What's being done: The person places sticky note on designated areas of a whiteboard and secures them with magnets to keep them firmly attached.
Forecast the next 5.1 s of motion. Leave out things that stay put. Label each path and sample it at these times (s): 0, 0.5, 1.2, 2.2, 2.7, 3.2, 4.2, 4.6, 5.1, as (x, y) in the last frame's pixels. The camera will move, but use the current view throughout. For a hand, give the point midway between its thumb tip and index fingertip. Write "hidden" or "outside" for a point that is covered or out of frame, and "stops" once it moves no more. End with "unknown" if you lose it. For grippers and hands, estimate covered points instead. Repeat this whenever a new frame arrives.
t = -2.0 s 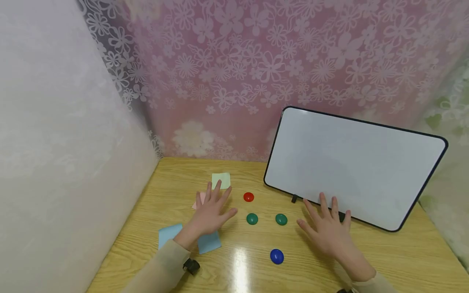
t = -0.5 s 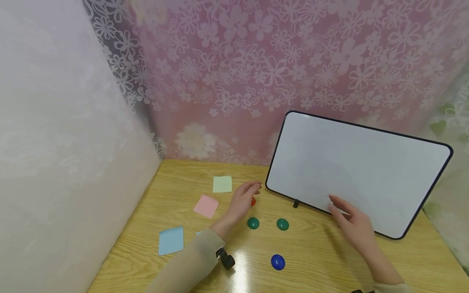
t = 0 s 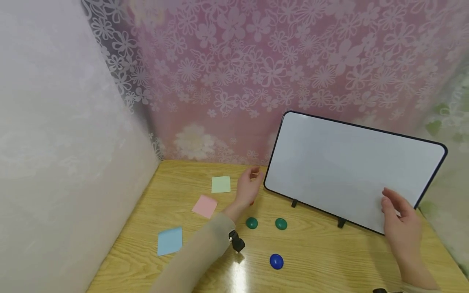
whiteboard with black frame: (350, 170) (350, 170) (349, 171) (346, 170) (339, 168) (329, 165) (312, 161) (305, 159) (302, 158)
left hand: (266, 170) (269, 165) (273, 164) (273, 167) (269, 169) (262, 170) (250, 170) (245, 170) (243, 169)
right hand: (388, 193) (430, 201) (419, 208) (416, 208) (407, 202) (396, 196) (378, 185) (370, 180) (366, 179)

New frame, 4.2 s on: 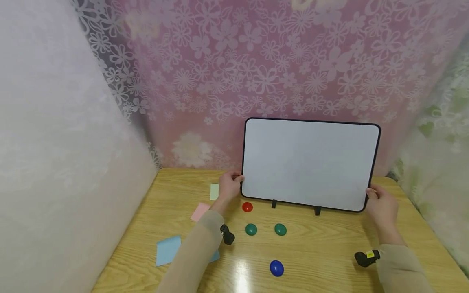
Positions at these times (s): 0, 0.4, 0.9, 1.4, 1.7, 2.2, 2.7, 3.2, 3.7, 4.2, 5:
whiteboard with black frame: (309, 164) (302, 163) stops
blue sticky note: (215, 256) (215, 256) (215, 256) (215, 256) (215, 256) (215, 256) (215, 256) (215, 256) (215, 256) (205, 248) (205, 248)
left hand: (247, 175) (243, 175) (240, 175) (241, 174) (240, 174) (231, 181) (224, 200) (220, 225) (220, 235) stops
right hand: (375, 187) (366, 182) (362, 181) (363, 181) (363, 180) (363, 183) (344, 199) (304, 228) (285, 253) (279, 269) (278, 271)

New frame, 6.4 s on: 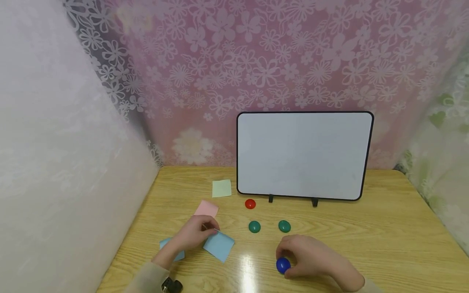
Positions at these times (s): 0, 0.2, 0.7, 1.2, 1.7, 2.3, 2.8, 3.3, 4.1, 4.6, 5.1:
blue sticky note: (219, 246) (220, 242) (224, 227) (228, 220) (234, 211) (236, 209) (239, 210) (250, 205) (258, 195) (261, 186) (261, 173)
blue round magnet: (283, 265) (284, 263) (284, 256) (282, 241) (282, 227) (288, 222) (291, 218) (291, 204) (288, 183) (283, 175) (277, 165)
left hand: (223, 230) (223, 226) (222, 215) (228, 204) (232, 198) (233, 198) (236, 198) (247, 192) (256, 183) (259, 176) (259, 161)
right hand: (285, 267) (285, 265) (286, 258) (285, 244) (284, 229) (290, 225) (294, 220) (293, 206) (290, 185) (287, 176) (282, 166)

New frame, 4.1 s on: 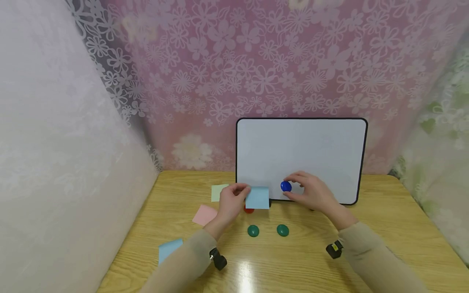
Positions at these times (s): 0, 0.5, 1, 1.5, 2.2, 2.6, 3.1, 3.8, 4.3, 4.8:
blue sticky note: (257, 198) (260, 190) (260, 177) (257, 165) (259, 156) (260, 151) (261, 148) stops
blue round magnet: (286, 186) (282, 178) (275, 169) (271, 163) (268, 153) (267, 148) (265, 141) (264, 139) stops
left hand: (255, 187) (258, 180) (258, 165) (257, 155) (257, 146) (258, 141) (259, 137) stops
right hand: (288, 188) (285, 179) (280, 170) (276, 165) (274, 154) (271, 149) (269, 143) (268, 140) stops

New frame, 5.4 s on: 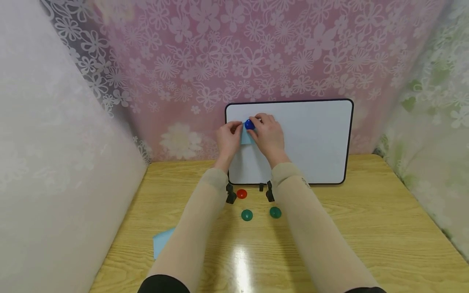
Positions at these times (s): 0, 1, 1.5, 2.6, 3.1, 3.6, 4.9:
left hand: (247, 124) (244, 150) (248, 172) (249, 203) (215, 216) (188, 231) (184, 232)
right hand: (254, 124) (250, 154) (257, 171) (273, 203) (279, 211) stops

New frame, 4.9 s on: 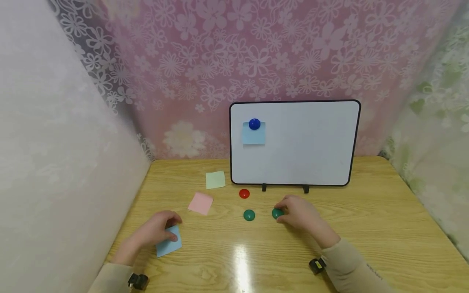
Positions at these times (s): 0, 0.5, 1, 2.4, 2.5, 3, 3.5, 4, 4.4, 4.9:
blue sticky note: (169, 242) (170, 241) (170, 241) (173, 233) (174, 233) (172, 232) (175, 229) (182, 225) (183, 224) (188, 223)
green round magnet: (278, 213) (278, 213) (278, 214) (278, 213) (278, 214) (277, 213) (277, 211) (279, 209) (280, 208) (283, 204)
left hand: (186, 230) (180, 232) (173, 234) (178, 222) (178, 222) (178, 222) (180, 216) (184, 214) (185, 211) (188, 209)

